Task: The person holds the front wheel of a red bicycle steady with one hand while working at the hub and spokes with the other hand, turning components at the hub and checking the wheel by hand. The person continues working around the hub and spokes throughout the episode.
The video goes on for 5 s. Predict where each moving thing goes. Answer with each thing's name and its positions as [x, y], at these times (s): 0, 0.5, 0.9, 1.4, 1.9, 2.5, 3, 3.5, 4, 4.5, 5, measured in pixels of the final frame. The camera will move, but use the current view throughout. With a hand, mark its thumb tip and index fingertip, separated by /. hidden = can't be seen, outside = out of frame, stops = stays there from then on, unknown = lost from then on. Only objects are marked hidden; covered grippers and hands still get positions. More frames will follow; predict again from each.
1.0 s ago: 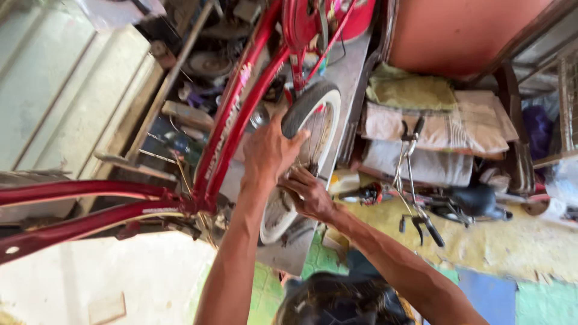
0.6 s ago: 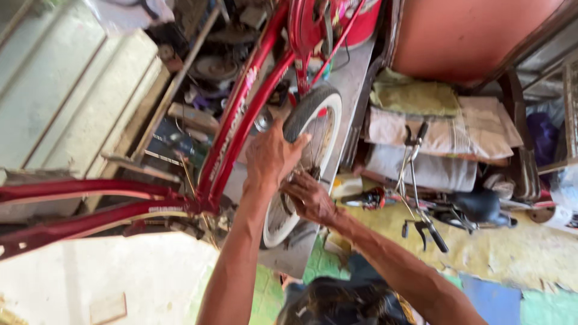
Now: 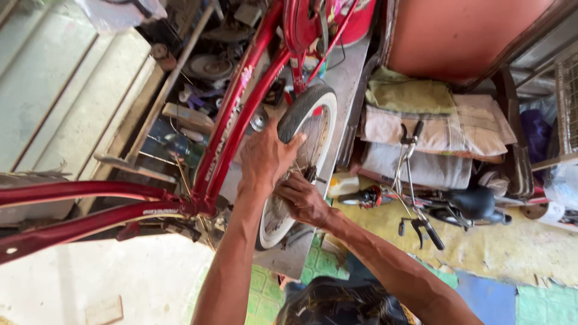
small dirty scrubbing rag: [281, 204] [280, 203] [279, 203] [278, 202] [282, 199] [268, 212] [282, 191] [268, 214] [281, 201] [269, 216] [287, 186]
left hand: [304, 137]/[278, 129] [305, 134]/[279, 124] [305, 136]/[281, 116] [300, 134]/[274, 123] [297, 137]/[272, 127] [297, 138]/[269, 127] [299, 142]/[272, 136] [303, 140]/[276, 132] stops
right hand: [284, 194]/[274, 186] [283, 200]/[273, 193] [284, 198]/[275, 194] [281, 198]/[272, 190] [283, 195]/[270, 185] [275, 202]/[270, 198] [284, 199]/[273, 197] [278, 200]/[272, 197] [278, 198]/[271, 192] [280, 200]/[271, 194] [284, 196]/[277, 190]

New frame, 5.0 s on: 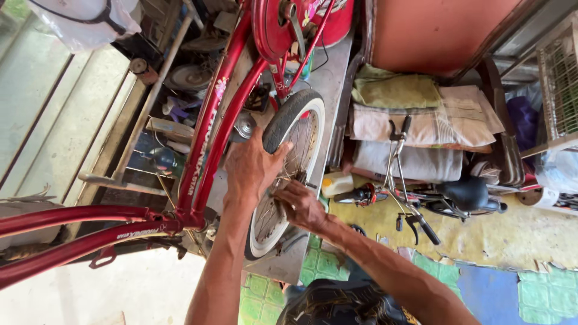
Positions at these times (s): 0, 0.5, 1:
small dirty scrubbing rag: [277, 192] [266, 222] [273, 198]

